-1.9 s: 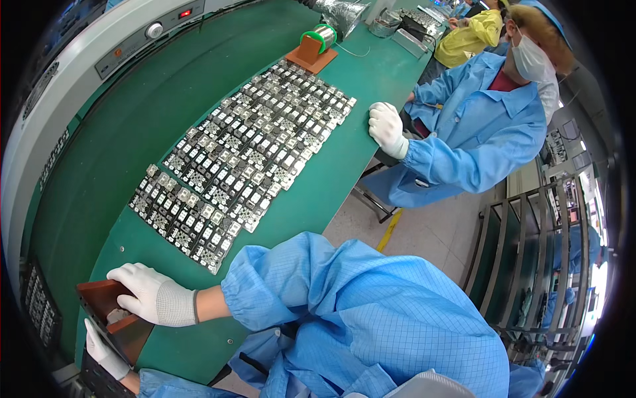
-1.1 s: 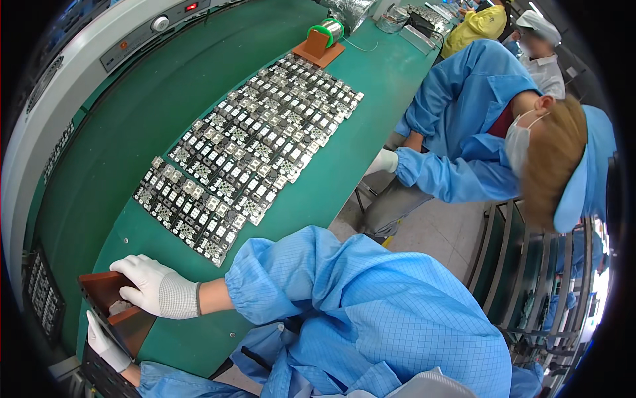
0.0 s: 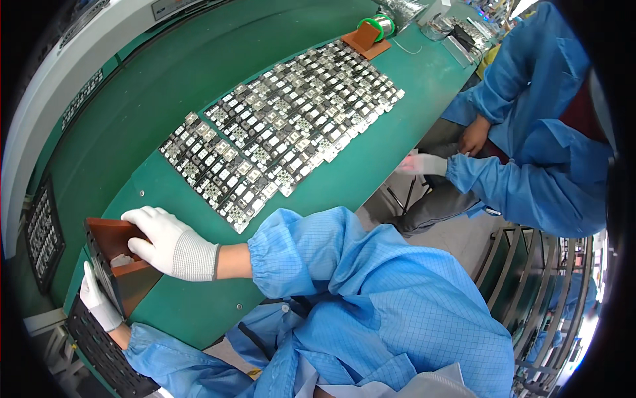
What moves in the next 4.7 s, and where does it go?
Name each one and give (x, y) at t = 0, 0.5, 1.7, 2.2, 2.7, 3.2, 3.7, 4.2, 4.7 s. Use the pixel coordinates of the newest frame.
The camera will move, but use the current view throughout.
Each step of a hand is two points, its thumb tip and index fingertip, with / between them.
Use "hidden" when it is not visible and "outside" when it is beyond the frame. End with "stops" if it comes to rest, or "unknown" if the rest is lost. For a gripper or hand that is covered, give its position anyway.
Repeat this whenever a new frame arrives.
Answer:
black carrier tray: (44, 235) (44, 235) (48, 226) (45, 233) (55, 313) (104, 396) (108, 373) (108, 373) (108, 364)
circuit board panel: (43, 235) (43, 235) (47, 224) (44, 231) (53, 299) (98, 396) (103, 374) (103, 376) (104, 366)
left hand: (84, 264)/(100, 265) (99, 270)/(94, 256) (55, 236)/(59, 234) (56, 234)/(58, 242) (58, 348)/(58, 336) outside outside (118, 396)/(116, 390) outside/(116, 390)
right hand: (136, 244)/(131, 219) (142, 236)/(133, 212) (141, 254)/(134, 230) (138, 252)/(132, 229) (146, 226)/(133, 211) (150, 207)/(142, 200) (111, 311)/(69, 294) (68, 297)/(66, 277) (72, 281)/(73, 273)

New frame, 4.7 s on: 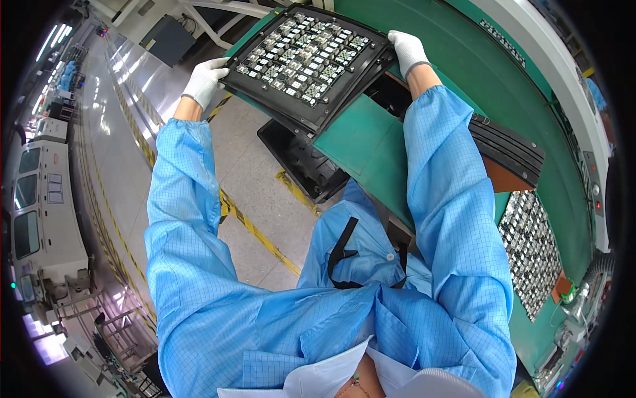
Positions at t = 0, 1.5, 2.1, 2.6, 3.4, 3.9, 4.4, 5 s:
black carrier tray: (303, 63) (304, 64) (303, 69) (306, 65) (323, 67) stops
circuit board panel: (303, 57) (300, 60) (301, 63) (305, 59) (324, 62) stops
left hand: (226, 71)/(230, 60) (246, 98)/(266, 80) (226, 58)/(223, 52) (240, 63)/(237, 53) (292, 15)/(285, 7) (297, 11)/(289, 8) (340, 20)/(341, 12) (374, 50)/(373, 48)
right hand: (382, 33)/(382, 33) (309, 137)/(315, 103) (346, 85)/(353, 68) (346, 89)/(350, 79) stops

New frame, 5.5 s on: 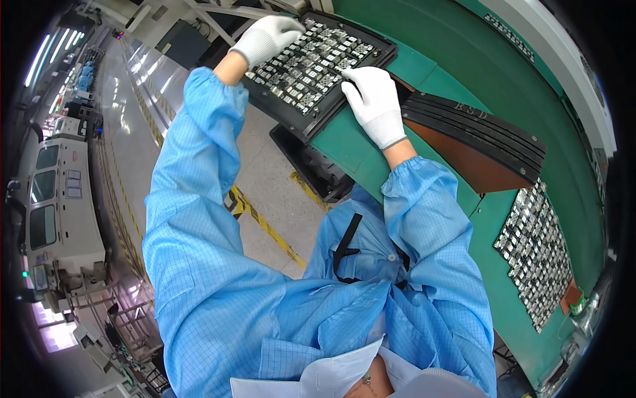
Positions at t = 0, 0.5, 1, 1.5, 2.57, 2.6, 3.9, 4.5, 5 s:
circuit board panel: (310, 66) (310, 66) (310, 66) (310, 66) (317, 62) (317, 61) (384, 105) (392, 195) (500, 263)
left hand: (297, 35)/(300, 28) (293, 63)/(290, 50) (270, 59)/(264, 58) (263, 58)/(261, 57) (267, 63)/(264, 59) (267, 63)/(263, 59) (267, 90)/(268, 88) (280, 142)/(278, 129) (269, 44)/(260, 22)
right hand: (347, 85)/(348, 77) (337, 100)/(343, 99) (347, 166)/(356, 159) (348, 163)/(357, 160) (349, 163)/(359, 160) (349, 163)/(359, 160) (352, 157)/(355, 154) (341, 103)/(332, 100) (375, 115)/(365, 104)

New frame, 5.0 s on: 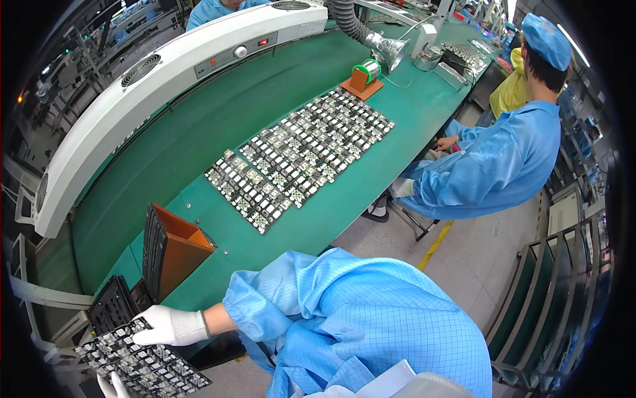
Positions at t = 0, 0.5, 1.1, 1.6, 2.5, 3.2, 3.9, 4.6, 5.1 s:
circuit board panel: (142, 364) (108, 319) (113, 254) (118, 246) (127, 226) (136, 224) (99, 250) (111, 245) (119, 229)
thin black board edge strip: hidden hidden hidden hidden hidden hidden (186, 327) (186, 327) (199, 332)
left hand: (103, 366)/(91, 359) (67, 328)/(57, 316) (71, 238)/(62, 228) (69, 226)/(51, 207) (81, 196)/(71, 182) (90, 184)/(98, 187) (44, 278)/(49, 252) (230, 324)/(201, 309) (233, 330)/(218, 322)
right hand: (138, 341)/(136, 338) (178, 317)/(159, 294) (223, 287)/(217, 285) unknown

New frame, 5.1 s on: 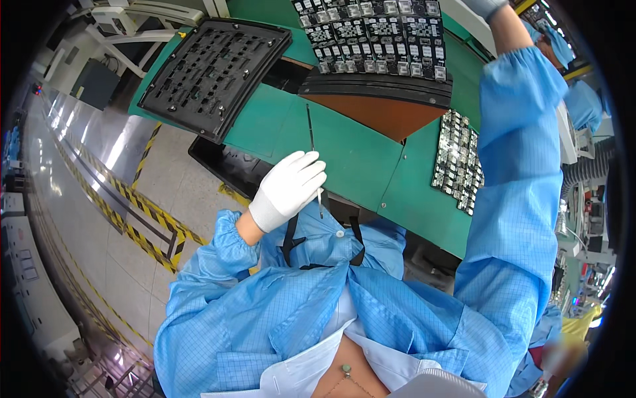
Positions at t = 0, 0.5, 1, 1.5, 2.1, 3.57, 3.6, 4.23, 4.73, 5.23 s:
circuit board panel: (376, 30) (376, 27) (392, 40) (432, 16) (459, 115) (450, 215) (451, 216) (422, 190) (448, 199) (414, 189)
thin black board edge strip: (315, 161) (251, 119) (156, 141) hidden hidden hidden hidden hidden hidden hidden
narrow circuit board section: hidden hidden hidden hidden hidden hidden hidden hidden (464, 176) (544, 184)
left hand: (317, 191)/(325, 174) (258, 124)/(261, 111) (135, 161)/(141, 139) (160, 176)/(163, 173) (252, 175)/(259, 181) (373, 189)/(389, 154) (375, 188)/(390, 156) (421, 175)/(416, 156) (421, 175)/(419, 152) (351, 141)/(376, 129)
right hand: outside outside (435, 8)/(428, 9) (506, 43)/(501, 32) (525, 155)/(534, 133) (452, 205)/(458, 202) (452, 206)/(457, 202) (468, 197)/(473, 190) (480, 180)/(484, 182) (554, 197)/(560, 190)

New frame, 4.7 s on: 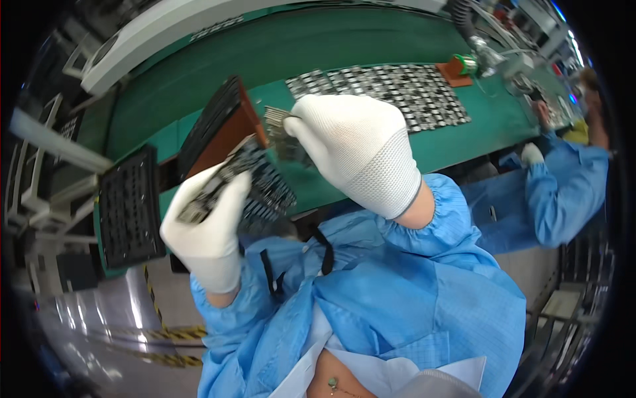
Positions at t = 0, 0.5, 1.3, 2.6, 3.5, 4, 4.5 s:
circuit board panel: (243, 187) (244, 193) (276, 169) (289, 29) (328, 18) stops
narrow circuit board section: (285, 137) (394, 47) (332, 30) hidden hidden hidden hidden
left hand: (239, 180)/(225, 167) (205, 196)/(203, 176) (249, 153)/(250, 140) (277, 183)/(273, 172) (260, 192)/(257, 180) (268, 184)/(265, 173) (267, 186)/(263, 174)
right hand: (304, 124)/(313, 119) (417, 44)/(415, 32) (338, 53)/(332, 46) (287, 40)/(283, 34) (235, 212)/(237, 201) (239, 212)/(239, 190) (238, 211)/(237, 190)

